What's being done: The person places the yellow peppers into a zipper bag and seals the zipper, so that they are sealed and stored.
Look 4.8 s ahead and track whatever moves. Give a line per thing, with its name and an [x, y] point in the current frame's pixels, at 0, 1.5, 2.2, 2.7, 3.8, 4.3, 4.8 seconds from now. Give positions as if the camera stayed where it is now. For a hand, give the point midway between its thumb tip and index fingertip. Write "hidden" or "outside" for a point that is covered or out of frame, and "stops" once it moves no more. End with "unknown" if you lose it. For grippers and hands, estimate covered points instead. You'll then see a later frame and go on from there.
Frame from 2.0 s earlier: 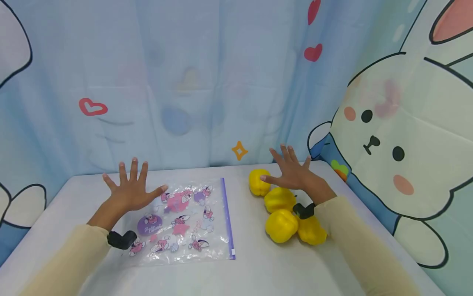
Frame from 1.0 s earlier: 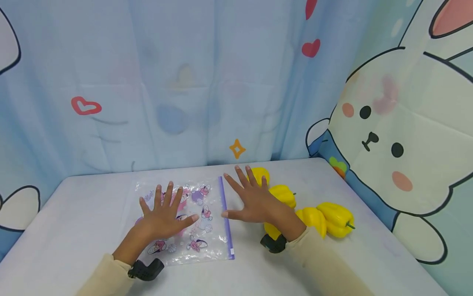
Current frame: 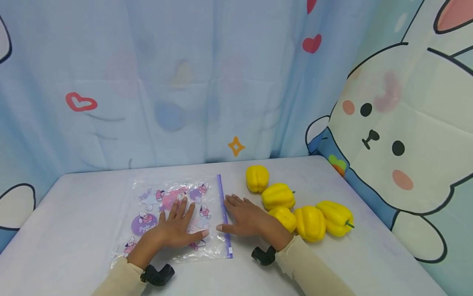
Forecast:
clear printed zipper bag: [176, 220] hidden [172, 220] [173, 221] [166, 221] stops

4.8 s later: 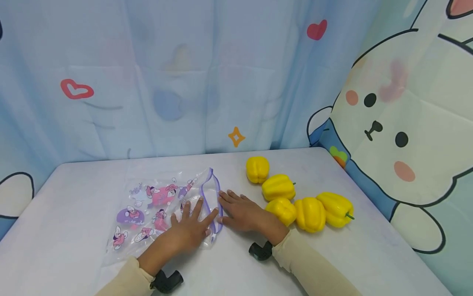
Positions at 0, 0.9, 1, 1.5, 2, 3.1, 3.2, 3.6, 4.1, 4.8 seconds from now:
clear printed zipper bag: [165, 212] [164, 212] [164, 212] [165, 210] [166, 209] [171, 192] [171, 193] [170, 189] stops
left hand: [226, 218] [221, 216] [220, 220] [218, 210] [220, 209] [209, 191] [208, 191] [206, 187] stops

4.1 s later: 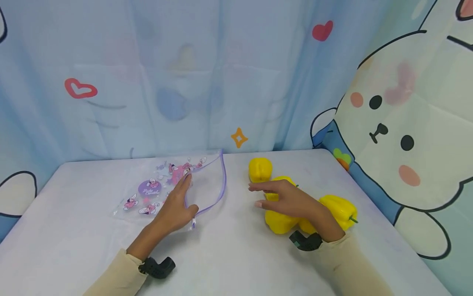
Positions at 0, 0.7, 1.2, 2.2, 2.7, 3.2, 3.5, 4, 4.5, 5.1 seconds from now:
clear printed zipper bag: [172, 189] [172, 188] [171, 188] [178, 188] [181, 190] [186, 191] stops
yellow bell pepper: [281, 220] [281, 220] [281, 217] [263, 207] [250, 195] [233, 196] [227, 198] [225, 194] [222, 199] [211, 194]
left hand: [208, 188] [207, 186] [208, 186] [212, 190] [215, 193] [219, 196] [221, 198] [214, 192] [217, 194] [214, 190]
right hand: [265, 194] [291, 203] [289, 209] [274, 199] [264, 189] [247, 189] [240, 191] stops

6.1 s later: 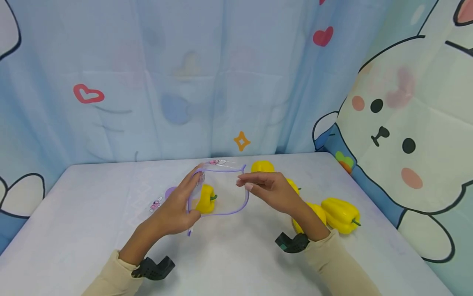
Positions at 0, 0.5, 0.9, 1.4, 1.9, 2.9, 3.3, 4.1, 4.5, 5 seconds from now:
yellow bell pepper: [292, 187] [292, 187] [292, 187] [292, 187] [292, 187] [283, 194] [282, 190] [281, 180] [275, 181] [259, 195]
right hand: [256, 181] [273, 179] [287, 176] [301, 174] [302, 175] [298, 186] [297, 183] [293, 174] [288, 176] [272, 189]

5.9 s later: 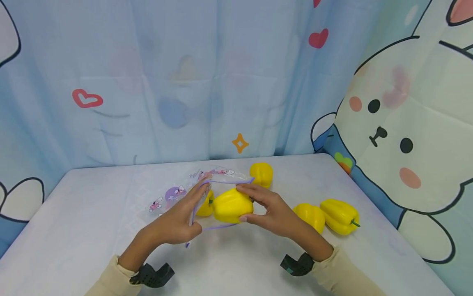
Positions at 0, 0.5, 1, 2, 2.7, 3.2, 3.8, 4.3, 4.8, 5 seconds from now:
yellow bell pepper: [233, 206] [232, 205] [222, 202] [218, 205] stops
left hand: [219, 201] [220, 202] [218, 200] [213, 196] stops
right hand: [252, 202] [251, 200] [251, 197] [268, 186] [269, 173] [268, 165] [275, 164] [274, 168] [272, 170] [270, 170]

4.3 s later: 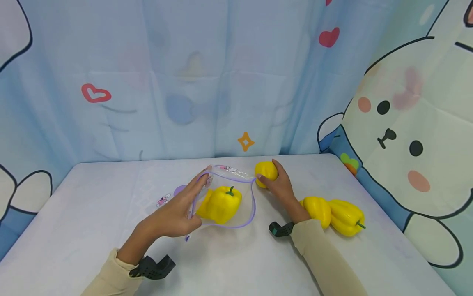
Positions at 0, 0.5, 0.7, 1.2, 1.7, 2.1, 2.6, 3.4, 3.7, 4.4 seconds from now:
yellow bell pepper: [224, 204] [224, 204] [224, 204] [224, 204] [224, 204] [224, 205] [224, 206] [217, 197] [214, 195] hidden
yellow bell pepper: [266, 173] [264, 176] [262, 176] [259, 172] [264, 164] [264, 166] [257, 183] [235, 209] [231, 206] [225, 201]
right hand: [279, 167] [277, 169] [276, 169] [272, 165] [278, 157] [280, 158] [272, 174] [248, 201] [243, 199] [238, 197]

